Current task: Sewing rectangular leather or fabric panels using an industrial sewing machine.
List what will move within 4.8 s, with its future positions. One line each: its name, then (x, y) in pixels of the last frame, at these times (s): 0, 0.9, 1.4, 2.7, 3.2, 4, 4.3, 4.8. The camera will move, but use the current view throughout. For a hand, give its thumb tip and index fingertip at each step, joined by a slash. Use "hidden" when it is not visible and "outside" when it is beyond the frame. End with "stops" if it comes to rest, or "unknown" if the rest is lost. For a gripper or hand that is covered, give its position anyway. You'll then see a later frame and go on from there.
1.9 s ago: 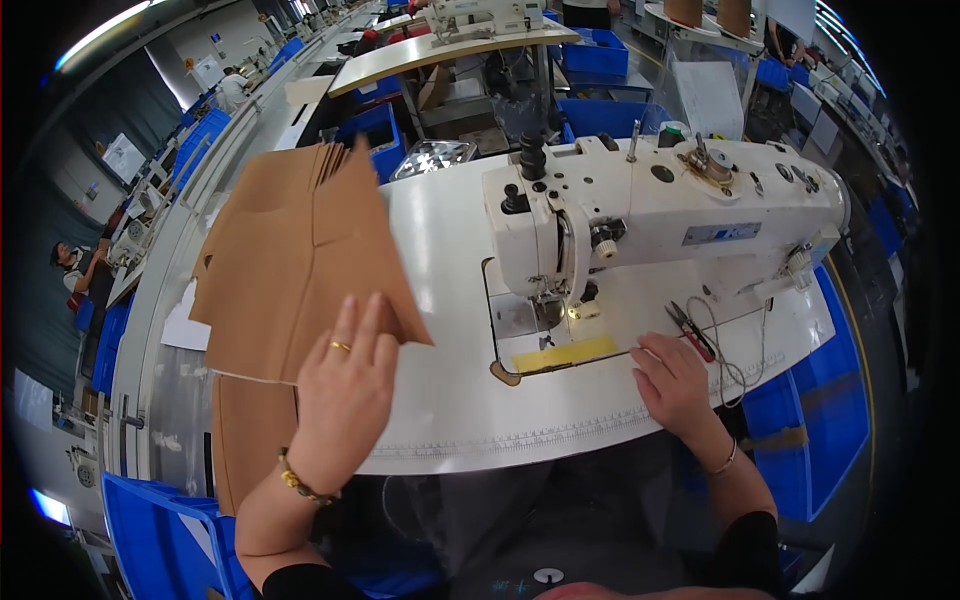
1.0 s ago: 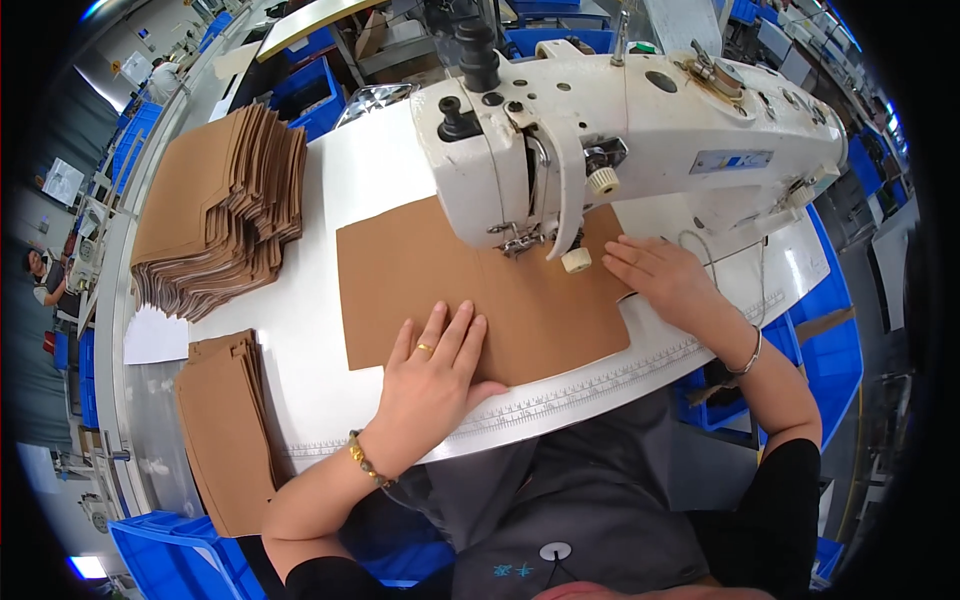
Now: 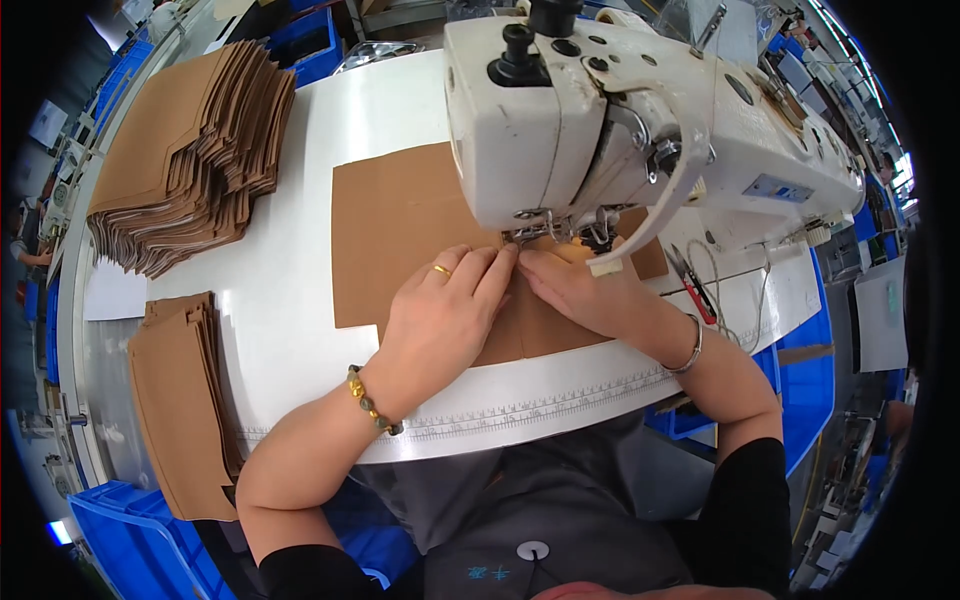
brown leather panel: (495, 258) (496, 251) (498, 252) (500, 240) (490, 243) (492, 246) (486, 244) (479, 247)
left hand: (500, 301)/(507, 251) (510, 263)/(495, 251) (478, 243)/(457, 229) (504, 315)/(481, 247) (521, 346)/(504, 264) (528, 350)/(512, 264) stops
right hand: (539, 269)/(549, 273) (548, 306)/(539, 264) (551, 301)/(542, 263) (558, 286)/(547, 253) (559, 285)/(544, 250) (576, 298)/(559, 262) (830, 227)/(821, 212) (873, 168)/(865, 166)

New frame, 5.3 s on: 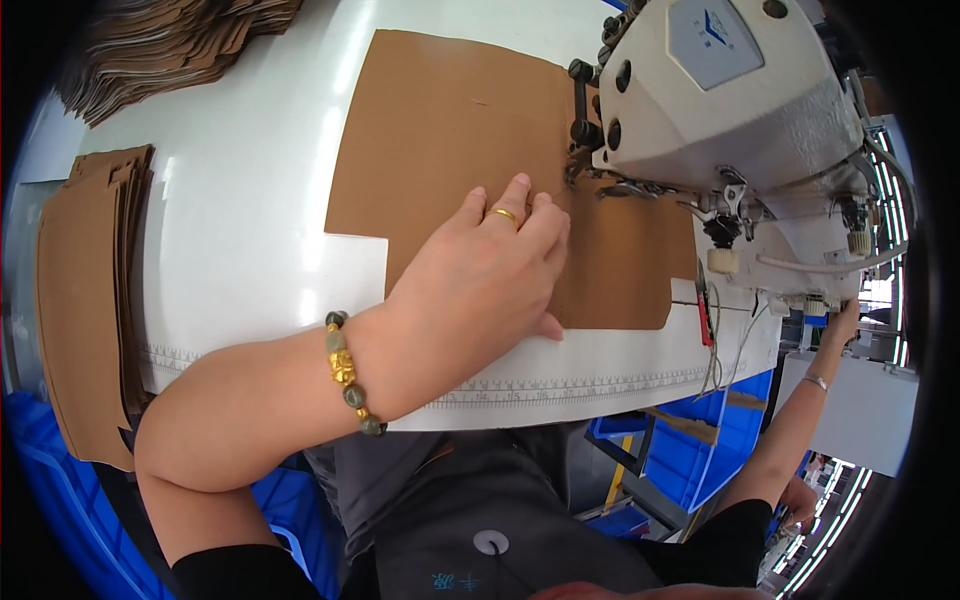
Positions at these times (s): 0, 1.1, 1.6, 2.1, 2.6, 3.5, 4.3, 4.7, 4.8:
brown leather panel: (516, 180) (518, 184) (519, 189) (523, 202) (519, 191) (522, 181) (524, 173) (463, 246) (450, 273)
left hand: (533, 323)/(547, 218) (539, 272)/(526, 169) (527, 272)/(520, 166) (523, 276)/(505, 174) (527, 271)/(515, 164) (532, 259)/(518, 154) (536, 248)/(516, 147) (439, 339)/(435, 237) (420, 356)/(419, 265)
right hand: (861, 295)/(861, 287) (850, 299)/(847, 288) (813, 305)/(808, 293) (590, 251)/(573, 206) (569, 261)/(551, 224) (574, 249)/(549, 213) (639, 225)/(619, 228) (689, 300)/(693, 288) (699, 314)/(704, 302)

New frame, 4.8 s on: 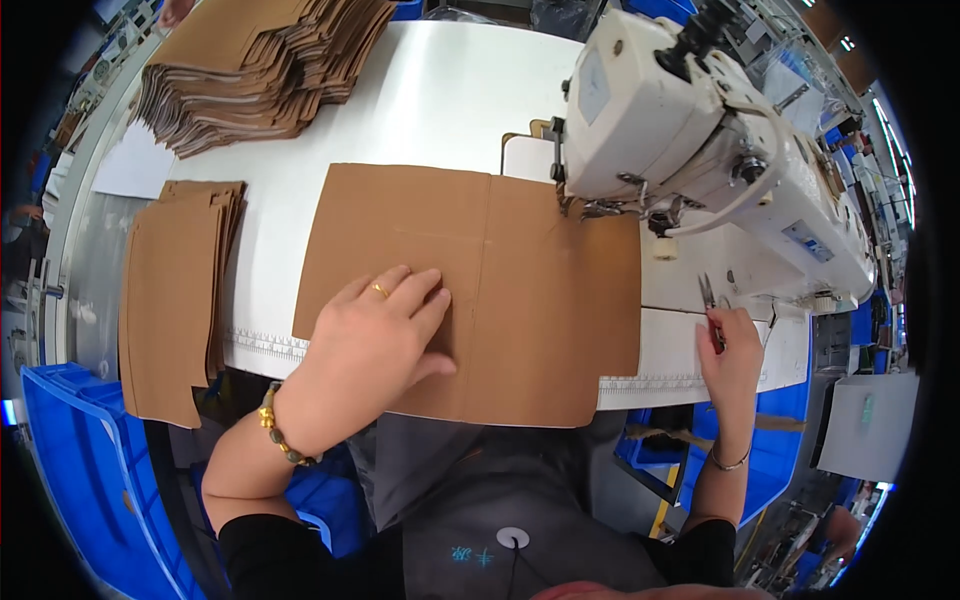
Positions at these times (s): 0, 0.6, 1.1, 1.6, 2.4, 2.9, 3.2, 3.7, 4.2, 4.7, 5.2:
brown leather panel: (477, 294) (477, 293) (472, 293) (473, 288) (473, 288) (480, 278) (223, 227) (181, 299) (162, 308) stops
brown leather panel: hidden hidden hidden hidden hidden hidden (216, 4) (216, 4) (206, 4) (193, 0) (401, 126)
red-handled thread snips: (713, 312) (672, 313) (506, 314) (537, 310) (704, 307) (682, 301) (681, 303) (672, 300) (676, 301) (673, 296) (681, 292)
left hand: (448, 352)/(447, 282) (459, 301)/(447, 286) (461, 296)/(449, 292) (456, 333)/(447, 330) (339, 395)/(339, 395) (362, 275)/(323, 263) (112, 247)/(113, 228) (123, 332)/(109, 331) (231, 41)/(220, 36) (243, 14)/(248, 19) (497, 211)/(487, 200)
right hand: (708, 325)/(710, 313) (681, 317)/(672, 306) (506, 327)/(514, 310) (544, 320)/(550, 312) (700, 309)/(706, 301) (684, 307)/(691, 293) (681, 309)/(688, 294) (671, 308)/(682, 290) (676, 308)/(685, 291) (674, 308)/(681, 289) (685, 300)/(690, 282)

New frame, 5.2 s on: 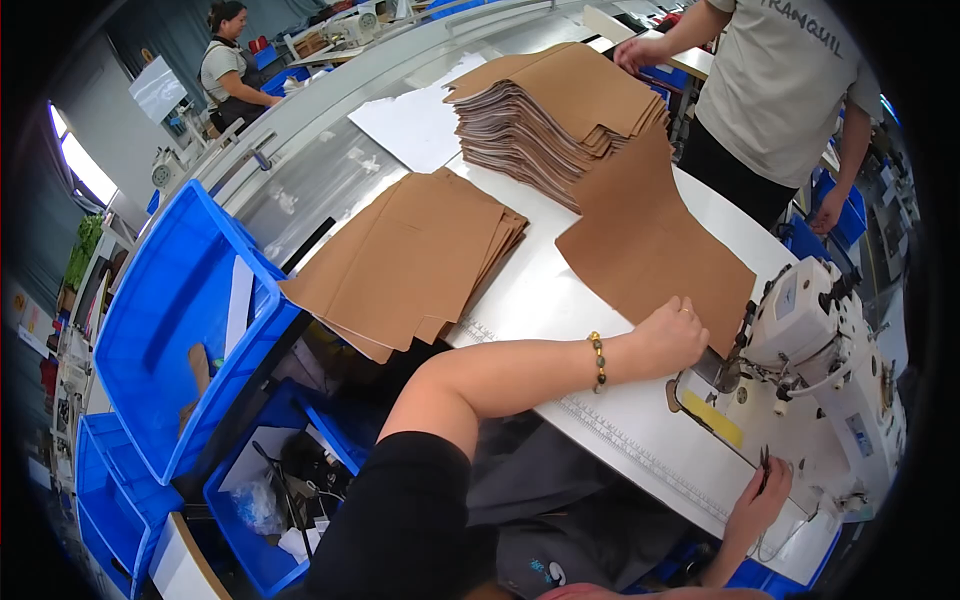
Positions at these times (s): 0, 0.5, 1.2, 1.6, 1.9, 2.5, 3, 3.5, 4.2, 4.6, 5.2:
brown leather panel: (657, 252) (656, 251) (676, 317) (687, 343) (708, 388) (714, 391) (717, 394) (720, 378) (717, 370) (707, 360) (706, 361)
red-handled thread snips: (763, 466) (767, 469) (763, 459) (762, 489) stops
left hand: (681, 345)/(678, 334) (679, 347)/(693, 323) (663, 415)/(695, 398) (674, 439)/(700, 408) (669, 420)/(691, 391) (669, 410)/(691, 385) (691, 369)/(705, 368) (677, 428)/(704, 372) (683, 431)/(715, 364) stops
right hand: (763, 473)/(773, 461) (766, 474)/(776, 462) (742, 473)/(760, 455) (729, 453)/(734, 431) (779, 469)/(783, 451) (715, 402)/(720, 401) (705, 412)/(719, 410) (689, 426)/(729, 386) (702, 424)/(737, 385) unknown

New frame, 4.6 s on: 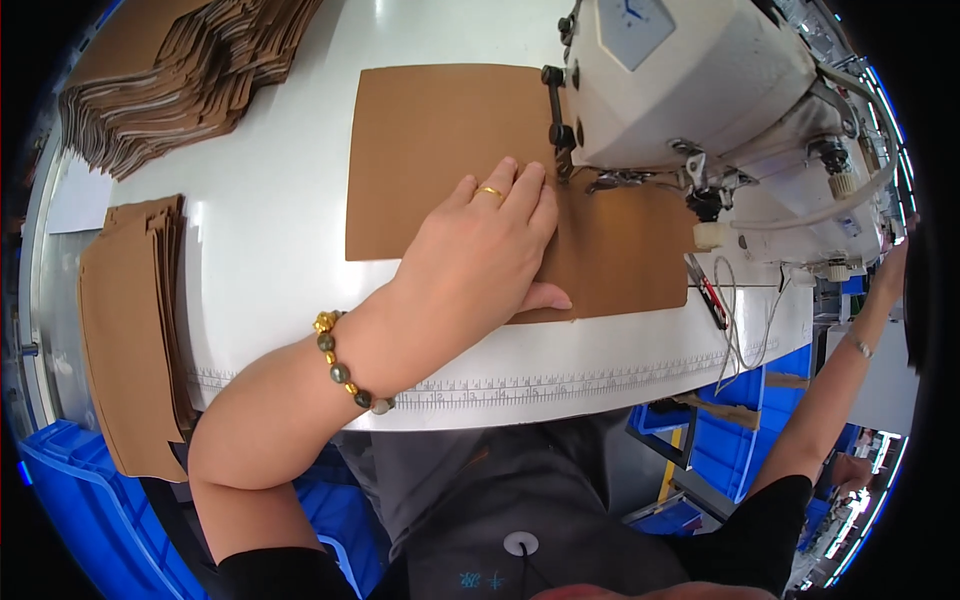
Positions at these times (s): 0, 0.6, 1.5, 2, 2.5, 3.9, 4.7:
brown leather panel: (522, 192) (522, 194) (521, 194) (520, 195) (520, 195) (537, 228) (537, 220)
left hand: (554, 290)/(543, 184) (552, 292)/(541, 189) (545, 291)/(541, 186) (544, 292)/(542, 188) (544, 291)/(542, 188) (519, 196)/(516, 179) (537, 281)/(524, 181)

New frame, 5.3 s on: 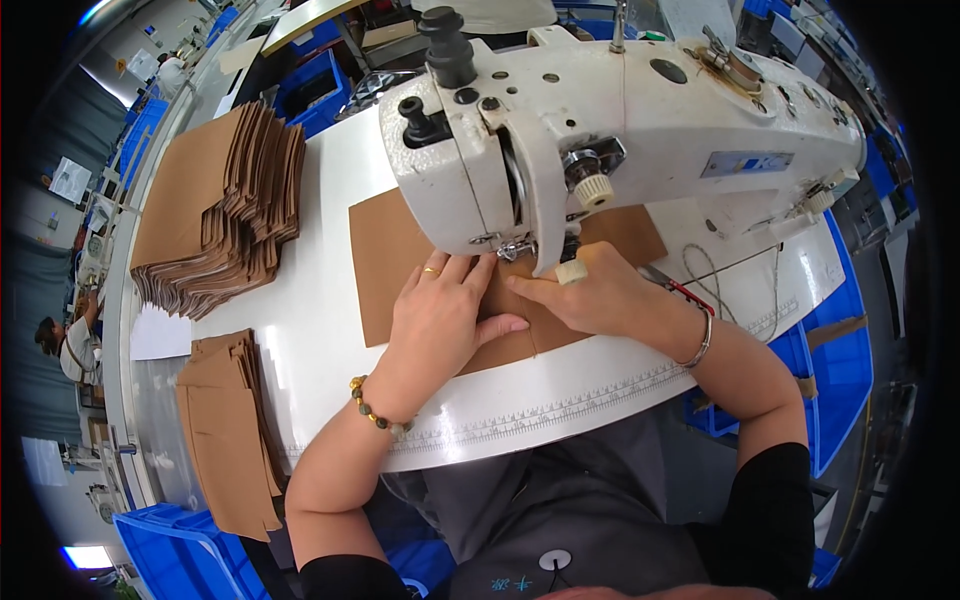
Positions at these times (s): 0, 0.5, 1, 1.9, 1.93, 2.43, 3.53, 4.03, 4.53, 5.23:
brown leather panel: (504, 279) (504, 272) (509, 264) (482, 349) (481, 350) (478, 348) (489, 341) (489, 341) (452, 328) (452, 342)
red-handled thread snips: (675, 288) (675, 288) (683, 286) (697, 283) (692, 286) (482, 374) (688, 271) (693, 274) (666, 289) (666, 289)
left hand: (522, 323)/(487, 257) (522, 318)/(483, 264) (522, 313)/(484, 258) (450, 419)/(429, 377) (449, 406)/(427, 368) (440, 371)/(428, 370) (409, 467)/(404, 461) (393, 449)/(384, 447) (508, 264)/(502, 257) (377, 341)/(382, 334)
right hand: (542, 294)/(524, 283) (543, 289)/(513, 277) (572, 272)/(557, 266) (699, 299)/(694, 283) (697, 299)/(692, 283) (495, 388)/(501, 369) (686, 278)/(694, 261) (686, 286)/(695, 267) (555, 370)/(569, 313) (540, 430)/(533, 415)

